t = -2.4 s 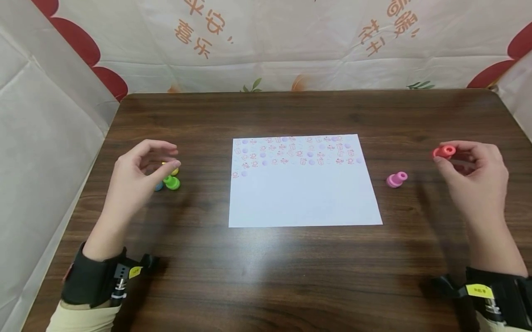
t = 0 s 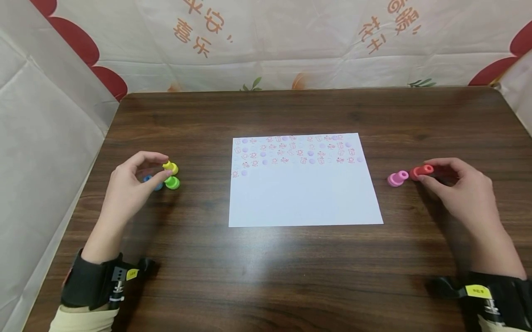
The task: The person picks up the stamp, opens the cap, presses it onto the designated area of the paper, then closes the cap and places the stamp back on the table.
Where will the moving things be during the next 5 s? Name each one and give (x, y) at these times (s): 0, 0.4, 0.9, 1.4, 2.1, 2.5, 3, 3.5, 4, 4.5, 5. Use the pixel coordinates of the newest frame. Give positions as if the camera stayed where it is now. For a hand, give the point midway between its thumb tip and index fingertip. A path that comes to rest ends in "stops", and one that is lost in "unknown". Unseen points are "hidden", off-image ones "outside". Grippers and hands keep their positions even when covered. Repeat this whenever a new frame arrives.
blue stamp: (155, 184) (155, 184) (155, 184) (155, 184) (155, 184) (155, 184) (155, 184) (154, 185) (152, 186) (150, 180) (148, 174)
blue stamp cap: hidden hidden hidden hidden hidden hidden hidden (158, 187) (158, 187) (158, 180) (157, 172)
left hand: (178, 164) (177, 163) (174, 161) (180, 160) (181, 165) (180, 167) (168, 173) (160, 177) (158, 180) (154, 174) (150, 169)
right hand: (433, 169) (443, 165) (465, 155) (457, 148) (426, 145) (425, 146) (423, 149) (420, 149) (419, 151) (418, 150) (412, 151)

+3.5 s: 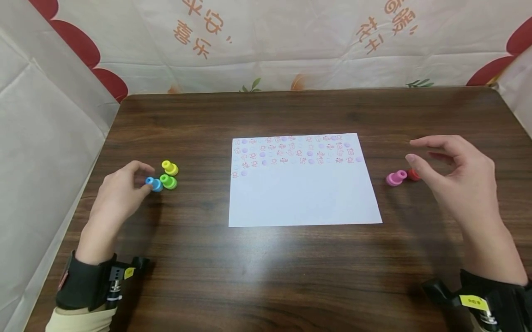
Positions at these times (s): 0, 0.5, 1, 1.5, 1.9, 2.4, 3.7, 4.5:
blue stamp: (154, 184) (152, 184) (150, 178) (148, 171) (157, 168) (183, 167) (255, 190) (269, 196)
blue stamp cap: (158, 187) (157, 187) (157, 181) (156, 172) (167, 167) (194, 165) (263, 189) (278, 195)
left hand: (160, 178) (158, 180) (154, 175) (150, 169) (159, 167) (186, 167) (256, 190) (271, 195)
right hand: (419, 148) (417, 149) (416, 149) (411, 150) (402, 153) (381, 159) (313, 190) (285, 198)

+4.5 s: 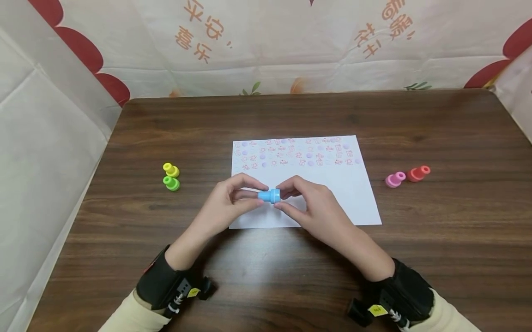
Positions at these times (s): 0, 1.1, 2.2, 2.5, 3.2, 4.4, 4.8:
blue stamp: (268, 196) (249, 177) (249, 167) (252, 169) stops
blue stamp cap: (278, 196) (308, 185) (306, 190) (304, 191) (303, 191) (299, 194) (299, 196)
left hand: (271, 196) (252, 177) (260, 167) (261, 169) stops
right hand: (284, 199) (315, 189) (313, 195) (312, 195) (311, 195) (307, 199) (308, 200)

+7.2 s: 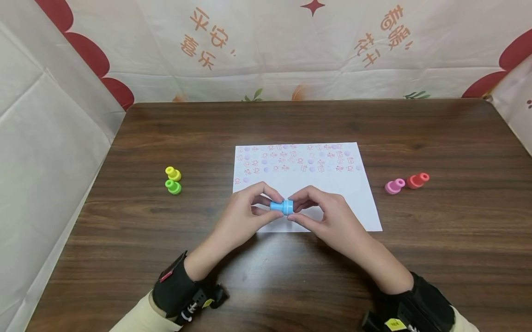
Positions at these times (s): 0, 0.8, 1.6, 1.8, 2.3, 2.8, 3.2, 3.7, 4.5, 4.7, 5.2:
blue stamp: (280, 207) (283, 218) (289, 210) (295, 205) (320, 183) (372, 158) (406, 151) (408, 160) (399, 167) stops
blue stamp cap: (290, 207) (293, 218) (300, 211) (306, 206) (330, 185) (366, 161) (396, 153) (398, 161) (391, 171) stops
left hand: (291, 208) (292, 220) (285, 213) (279, 209) (259, 194) (223, 177) (205, 175) (187, 173) (180, 185) stops
right hand: (296, 211) (293, 219) (298, 213) (304, 209) (327, 185) (377, 160) (411, 150) (419, 159) (408, 168) stops

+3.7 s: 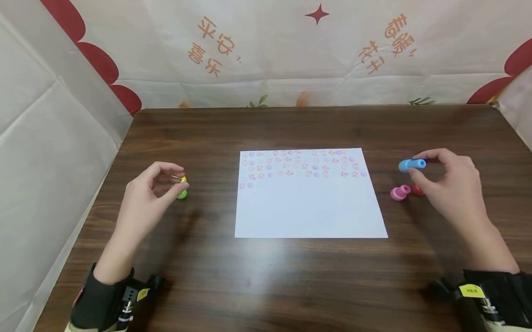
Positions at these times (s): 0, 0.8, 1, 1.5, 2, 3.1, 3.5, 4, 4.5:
blue stamp: (413, 165) (404, 172) stops
blue stamp cap: (403, 166) (397, 176) stops
green stamp: (182, 195) (182, 195) (179, 191) (179, 194) (179, 193) (193, 182) (213, 180) (239, 183) (265, 195)
green stamp cap: (183, 196) (183, 196) (182, 194) (182, 197) (182, 196) (200, 183) (221, 181) (248, 184) (273, 194)
left hand: (193, 177) (185, 189) (185, 191) (184, 192) (184, 191) (197, 182) (213, 183) (240, 187) (265, 198)
right hand: (424, 164) (414, 174) (414, 176) (417, 174) (423, 169) (394, 165) (371, 167) (339, 177) (303, 193)

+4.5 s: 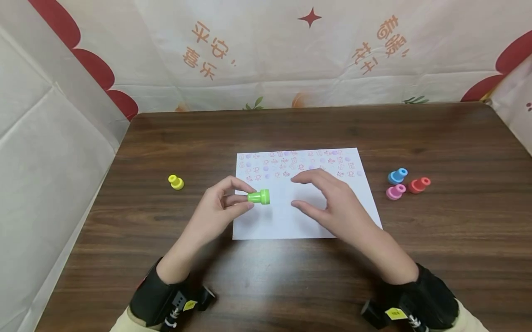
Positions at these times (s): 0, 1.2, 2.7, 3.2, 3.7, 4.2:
green stamp: (258, 197) (252, 198) (265, 179) stops
green stamp cap: (268, 196) (300, 191) (310, 197) stops
left hand: (261, 199) (257, 198) (275, 179) stops
right hand: (299, 194) (303, 196) (314, 200) stops

